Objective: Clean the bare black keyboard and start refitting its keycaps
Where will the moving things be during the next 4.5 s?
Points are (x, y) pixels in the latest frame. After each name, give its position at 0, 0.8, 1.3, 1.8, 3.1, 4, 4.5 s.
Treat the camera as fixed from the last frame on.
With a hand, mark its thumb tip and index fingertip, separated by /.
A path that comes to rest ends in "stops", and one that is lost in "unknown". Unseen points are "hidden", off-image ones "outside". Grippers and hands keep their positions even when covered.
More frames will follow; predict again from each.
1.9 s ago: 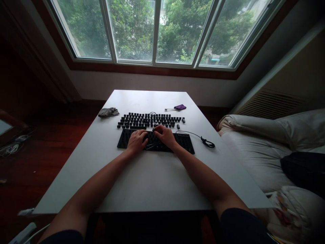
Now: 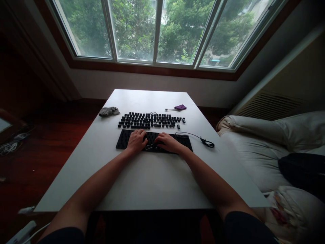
wire keycap puller: (151, 147) (166, 134) (163, 136) stops
left hand: (146, 139)/(147, 136) (155, 150)/(155, 148) stops
right hand: (158, 145)/(156, 143) (165, 135)/(164, 131) (161, 136)/(161, 135) (159, 134)/(161, 138) (158, 145)/(158, 144) (159, 142)/(160, 142) (158, 142)/(159, 143)

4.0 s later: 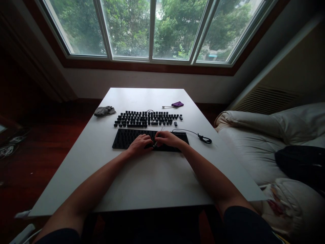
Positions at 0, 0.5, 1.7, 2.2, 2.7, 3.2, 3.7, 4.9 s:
black keycap: hidden hidden (153, 143) (149, 137) (151, 125) stops
left hand: (153, 148)/(152, 146) (153, 148)/(153, 146) (152, 146)/(152, 144) (148, 140)/(148, 138) (151, 127)/(151, 126) stops
right hand: (155, 140)/(156, 140) (154, 140)/(155, 141) (156, 136)/(157, 138) (159, 132)/(160, 135) stops

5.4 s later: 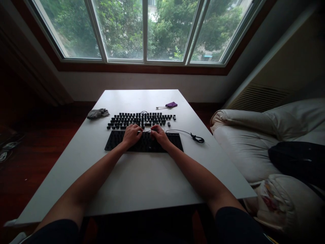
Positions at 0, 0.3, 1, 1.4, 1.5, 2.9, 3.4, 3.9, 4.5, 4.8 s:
wire keycap puller: (150, 131) (149, 130) (150, 138) (151, 140) (151, 140) (155, 136) stops
black keycap: hidden hidden hidden hidden hidden (143, 134) (147, 125) (147, 125) stops
left hand: (142, 132)/(142, 132) (145, 144)/(145, 143) (149, 150)/(149, 148) (149, 151)/(149, 149) (149, 151)/(149, 149) (144, 135)/(144, 133) (147, 128)/(147, 126) stops
right hand: (151, 132)/(151, 130) (152, 129)/(152, 128) (149, 134)/(150, 139) (148, 136)/(151, 140) (148, 137)/(151, 141) (154, 129)/(155, 135) (154, 129)/(155, 135) (154, 129)/(155, 135) (155, 128)/(155, 134) (156, 127)/(156, 133)

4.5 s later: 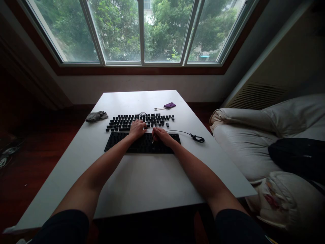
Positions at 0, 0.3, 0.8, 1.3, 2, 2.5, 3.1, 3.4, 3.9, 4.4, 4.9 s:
wire keycap puller: (153, 136) (154, 135) (155, 135) (154, 135) (155, 135) (157, 133) (154, 132) (160, 139) (157, 141) (157, 143) (154, 145)
left hand: (146, 130)/(146, 128) (147, 129)/(147, 127) (146, 129)/(146, 128) (145, 129)/(146, 127) (142, 129)/(146, 127) (143, 130)/(146, 129) (151, 153)/(151, 148) stops
right hand: (153, 129)/(153, 135) (154, 127)/(154, 134) (155, 127)/(154, 133) (155, 127)/(154, 133) (154, 127)/(154, 134) (157, 127)/(155, 132) (153, 134)/(153, 133) (159, 140)/(158, 138) (157, 141)/(157, 140) (156, 143)/(156, 142) (152, 148)/(154, 147)

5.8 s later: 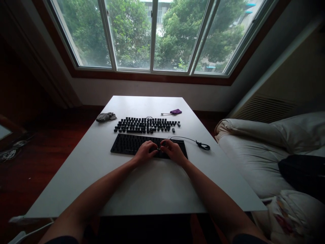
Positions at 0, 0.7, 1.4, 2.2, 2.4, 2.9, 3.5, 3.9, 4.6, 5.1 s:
wire keycap puller: (162, 145) (166, 141) (165, 143) (169, 141) (172, 140) (172, 139) (175, 136) (169, 139) (167, 143) (166, 143)
black keycap: (158, 149) (156, 132) stops
left hand: (157, 152)/(158, 150) (155, 134)/(156, 132) (155, 133)/(155, 131) (159, 137)/(159, 137) (163, 148)/(164, 145) (162, 157)/(165, 148) (162, 156)/(161, 151) stops
right hand: (161, 148)/(161, 145) (165, 145)/(164, 142) (163, 148)/(163, 144) (168, 141)/(168, 141) (172, 138)/(170, 138) (173, 137)/(170, 134) (171, 138)/(171, 139) (167, 141)/(167, 144) (164, 150)/(163, 148) (164, 149)/(164, 147)

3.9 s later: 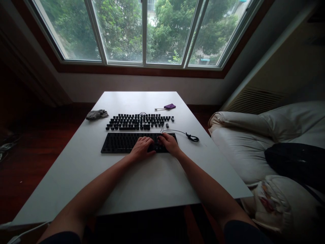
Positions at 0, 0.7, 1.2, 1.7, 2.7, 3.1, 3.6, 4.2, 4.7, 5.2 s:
black keycap: hidden hidden hidden (156, 145) (156, 143) (153, 140) (153, 127) stops
left hand: (155, 152)/(154, 146) (155, 152)/(154, 147) (155, 152)/(155, 147) (157, 150)/(156, 148) (156, 146)/(157, 143) (153, 142)/(154, 139) (154, 130)/(154, 130) (154, 130)/(154, 129) (154, 129)/(154, 128) (156, 138)/(156, 138)
right hand: (159, 137)/(159, 139) (157, 146)/(156, 145) (157, 145)/(156, 143) (158, 141)/(159, 139) (163, 136)/(164, 136) (164, 138)/(163, 136) (165, 137)/(165, 135) (165, 137)/(165, 136) (165, 136)/(164, 135) (163, 136)/(162, 137)

